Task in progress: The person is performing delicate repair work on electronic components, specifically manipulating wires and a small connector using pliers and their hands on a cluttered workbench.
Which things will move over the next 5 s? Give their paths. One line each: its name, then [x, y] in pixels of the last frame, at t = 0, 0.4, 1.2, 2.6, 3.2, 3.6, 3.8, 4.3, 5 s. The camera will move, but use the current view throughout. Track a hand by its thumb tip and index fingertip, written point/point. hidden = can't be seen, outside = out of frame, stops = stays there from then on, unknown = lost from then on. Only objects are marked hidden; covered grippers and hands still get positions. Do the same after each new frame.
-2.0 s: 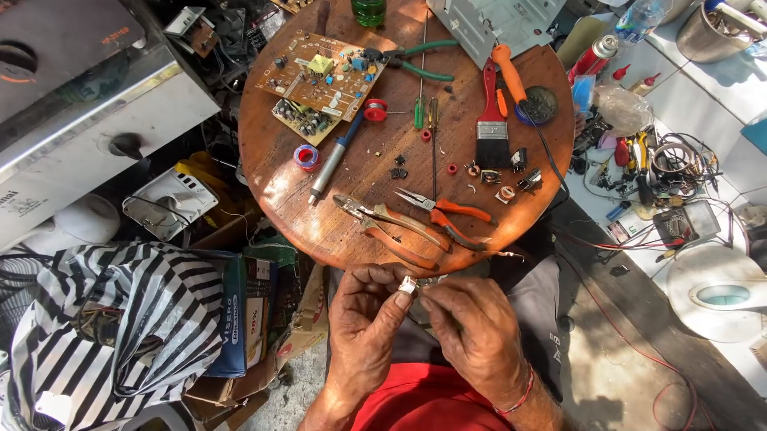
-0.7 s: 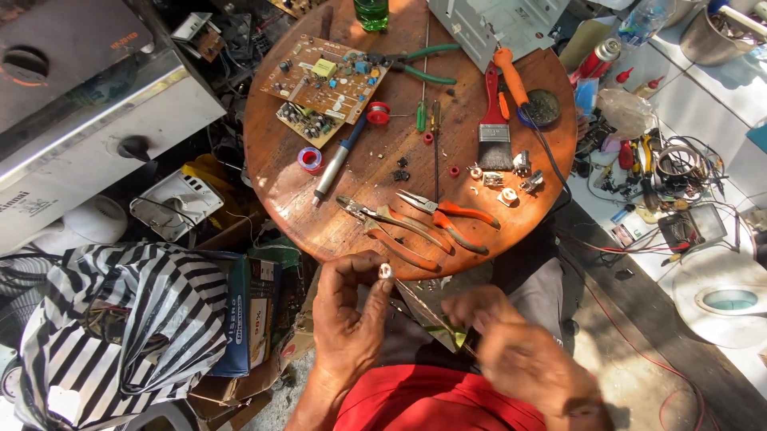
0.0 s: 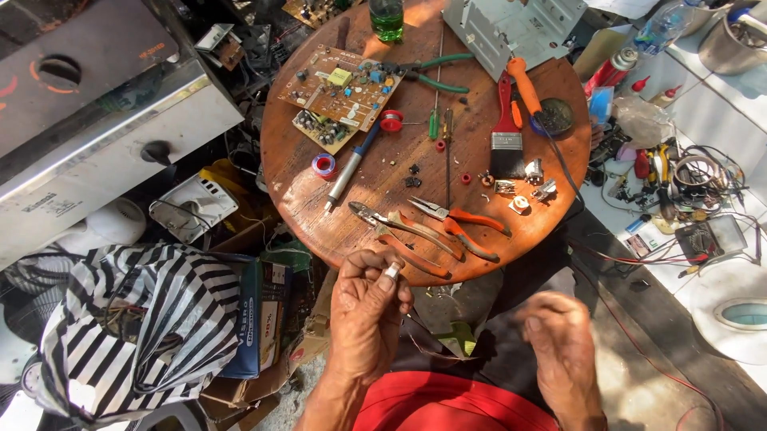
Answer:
small white coil component: [392, 271] [406, 282] [425, 294] [383, 270] [381, 265] [409, 281] [414, 288] [426, 297] [429, 306]
thin copper wire: [429, 334] [421, 287] [443, 290] [443, 314] [408, 313] [421, 303] [427, 299] [443, 287] [438, 293]
left hand: [389, 281]/[379, 260] [407, 296]/[393, 275] [426, 311]/[405, 286] [384, 284]/[366, 262] [379, 279]/[369, 258] [408, 297]/[392, 278] [411, 305]/[394, 285] [425, 317]/[402, 293] [428, 325]/[409, 288]
right hand: [531, 329]/[538, 304] [424, 323]/[429, 292] [437, 317]/[441, 306] [585, 384]/[579, 382] [586, 333]/[616, 267] [403, 341]/[405, 308] [428, 313]/[434, 282] [442, 308]/[442, 296] [438, 320]/[438, 312]

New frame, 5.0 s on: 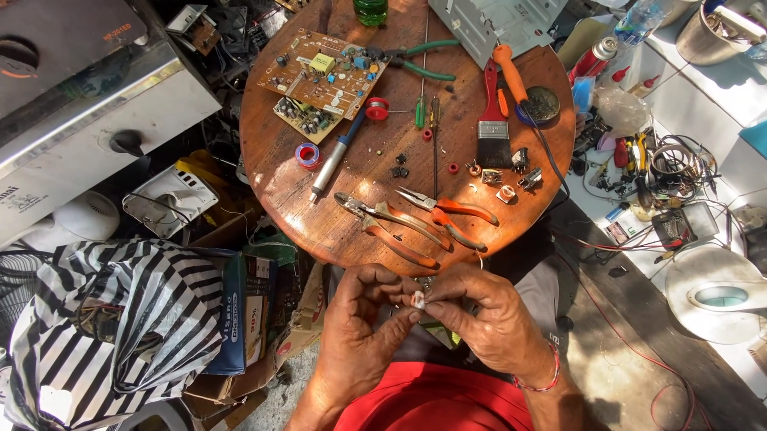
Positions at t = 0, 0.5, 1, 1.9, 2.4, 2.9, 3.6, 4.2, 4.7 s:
small white coil component: [418, 299] [376, 270] [361, 253] [398, 273] [407, 282] [414, 293] [413, 290] [420, 269] hidden
thin copper wire: [428, 286] [442, 302] [416, 331] [425, 299] [430, 279] [426, 283] [427, 284] [440, 286] [421, 267]
left hand: [418, 318]/[398, 282] [381, 286]/[357, 264] [353, 260]/[353, 240] [389, 286]/[383, 263] [404, 297]/[391, 269] [411, 309]/[394, 289] [415, 308]/[401, 292] [418, 290]/[428, 280] [394, 295]/[400, 282]
right hand: [428, 313]/[428, 305] [565, 371]/[573, 368] [522, 351]/[519, 360] [413, 302]/[417, 283] [428, 301]/[428, 286] [425, 310]/[424, 272] [438, 322]/[433, 324] [452, 311]/[463, 311] [432, 405]/[433, 393]

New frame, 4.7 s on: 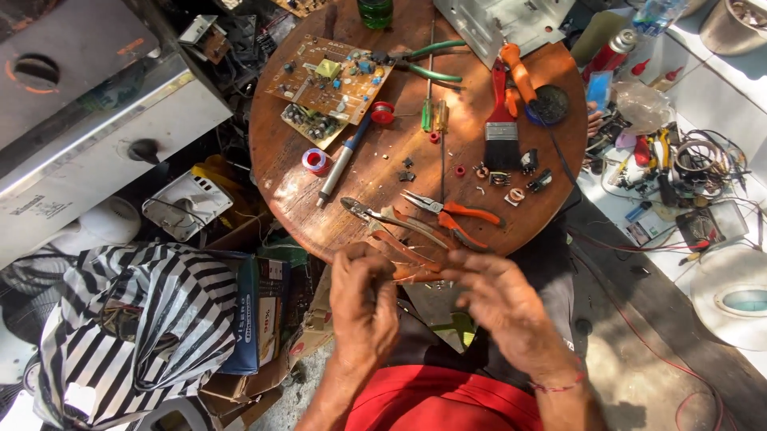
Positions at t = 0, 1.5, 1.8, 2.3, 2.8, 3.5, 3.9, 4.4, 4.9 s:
small white coil component: hidden [342, 265] [344, 255] [343, 242] [339, 225] [363, 227] stops
thin copper wire: [422, 274] [410, 249] [402, 253] [365, 247] hidden hidden hidden hidden hidden
cutting pliers with faded orange handles: [395, 230] [395, 230] [395, 230] [382, 230] [414, 235] [423, 248] stops
left hand: [395, 302]/[400, 290] [346, 270]/[348, 259] [348, 262]/[345, 248] [351, 246]/[342, 233] [346, 231]/[340, 220] [366, 231]/[366, 212] [369, 241]/[372, 211] stops
right hand: [430, 416]/[432, 404] [588, 161]/[567, 145] [504, 115]/[516, 83] [387, 256]/[397, 218] [420, 284]/[416, 244] [461, 285]/[441, 233] [463, 285]/[441, 238] [461, 276]/[444, 228] [452, 273]/[443, 228]

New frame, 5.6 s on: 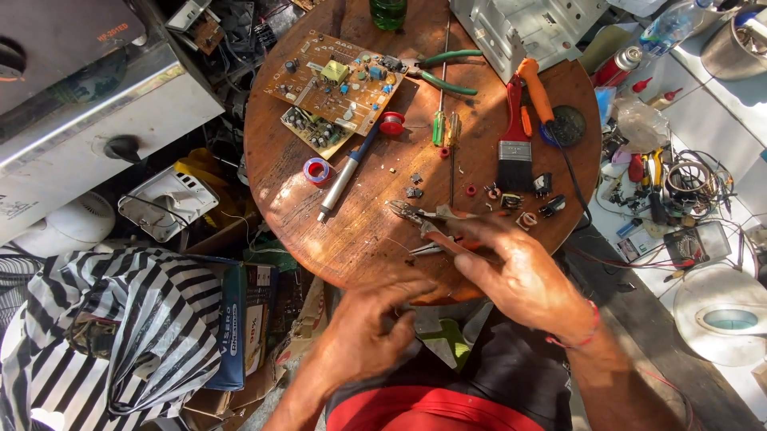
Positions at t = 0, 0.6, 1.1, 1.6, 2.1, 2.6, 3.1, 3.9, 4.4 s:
small white coil component: hidden hidden [413, 299] [411, 303] [403, 309] [401, 319] [404, 314] [416, 318] [421, 331]
thin copper wire: [395, 245] [504, 279] [565, 297] hidden hidden hidden hidden hidden hidden
left hand: [404, 323]/[433, 286] [452, 362]/[478, 334] [421, 310]/[409, 286] [408, 311]/[407, 295] [393, 318]/[396, 301] [398, 333]/[394, 311] [402, 328]/[402, 303] [420, 339]/[406, 336] [423, 344]/[423, 321]
right hand: [463, 264]/[445, 231] [543, 306]/[525, 287] [631, 323]/[628, 312] [644, 392]/[642, 389] [600, 315]/[603, 303] [416, 337]/[404, 313] [422, 325]/[417, 311] [426, 357]/[416, 320] [445, 337]/[434, 319]

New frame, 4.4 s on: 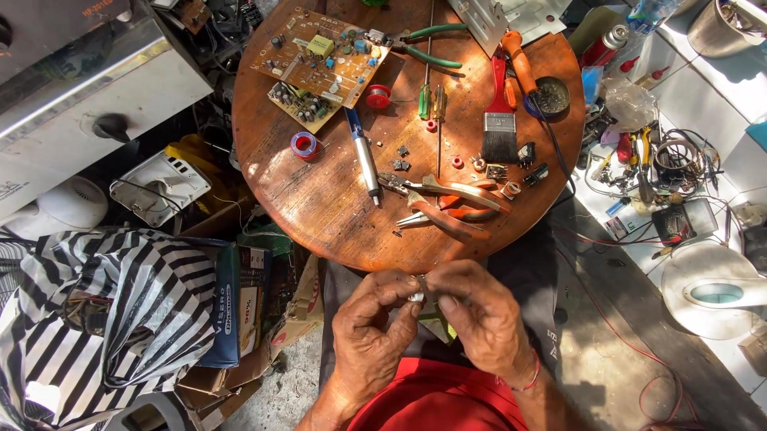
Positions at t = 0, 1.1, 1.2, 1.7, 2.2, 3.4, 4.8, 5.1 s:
left hand: [419, 311]/[418, 288] [420, 305]/[414, 275] [422, 308]/[413, 274] [422, 313]/[422, 297] [420, 315]/[420, 305] [409, 305]/[395, 282] [413, 317]/[408, 297] [416, 316]/[414, 303]
right hand: [440, 303]/[429, 285] [442, 294]/[444, 286] [437, 295]/[438, 287] [434, 305]/[435, 293] [439, 303]/[436, 290] [432, 302]/[428, 304] [424, 314]/[431, 306] [426, 307]/[417, 290]

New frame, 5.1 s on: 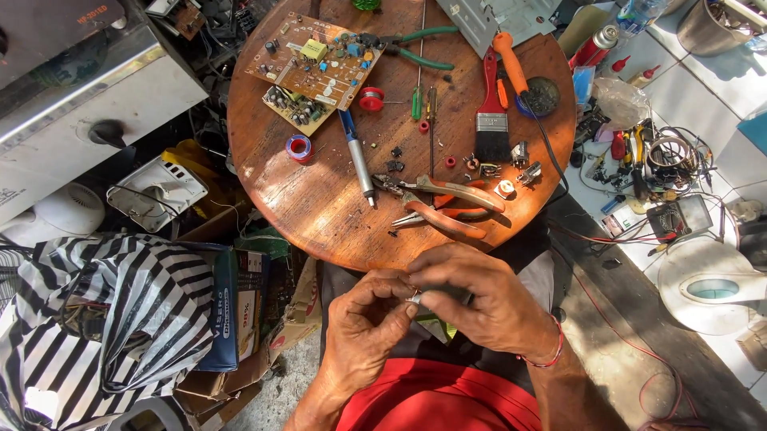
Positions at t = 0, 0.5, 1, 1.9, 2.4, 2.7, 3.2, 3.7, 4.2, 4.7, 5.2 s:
small white coil component: [415, 297] [399, 282] [406, 286] [414, 302] [405, 285] [403, 284] [412, 290] [414, 299] [407, 281] [408, 287] [416, 300]
left hand: [414, 312]/[412, 299] [401, 299]/[396, 276] [406, 302]/[400, 274] [414, 313]/[420, 306] [405, 303]/[399, 270] [405, 301]/[399, 273] [414, 307]/[400, 272] [413, 316]/[413, 298] [405, 299]/[402, 278] [409, 305]/[404, 285] [413, 317]/[405, 281]
right hand: [424, 302]/[415, 285] [444, 299]/[445, 295] [432, 302]/[444, 295] [423, 309]/[423, 297] [477, 306]/[481, 318] [422, 300]/[423, 280] [422, 304]/[424, 292] [426, 301]/[430, 303] [478, 309]/[477, 309] [429, 300]/[426, 290] [428, 310]/[421, 291]

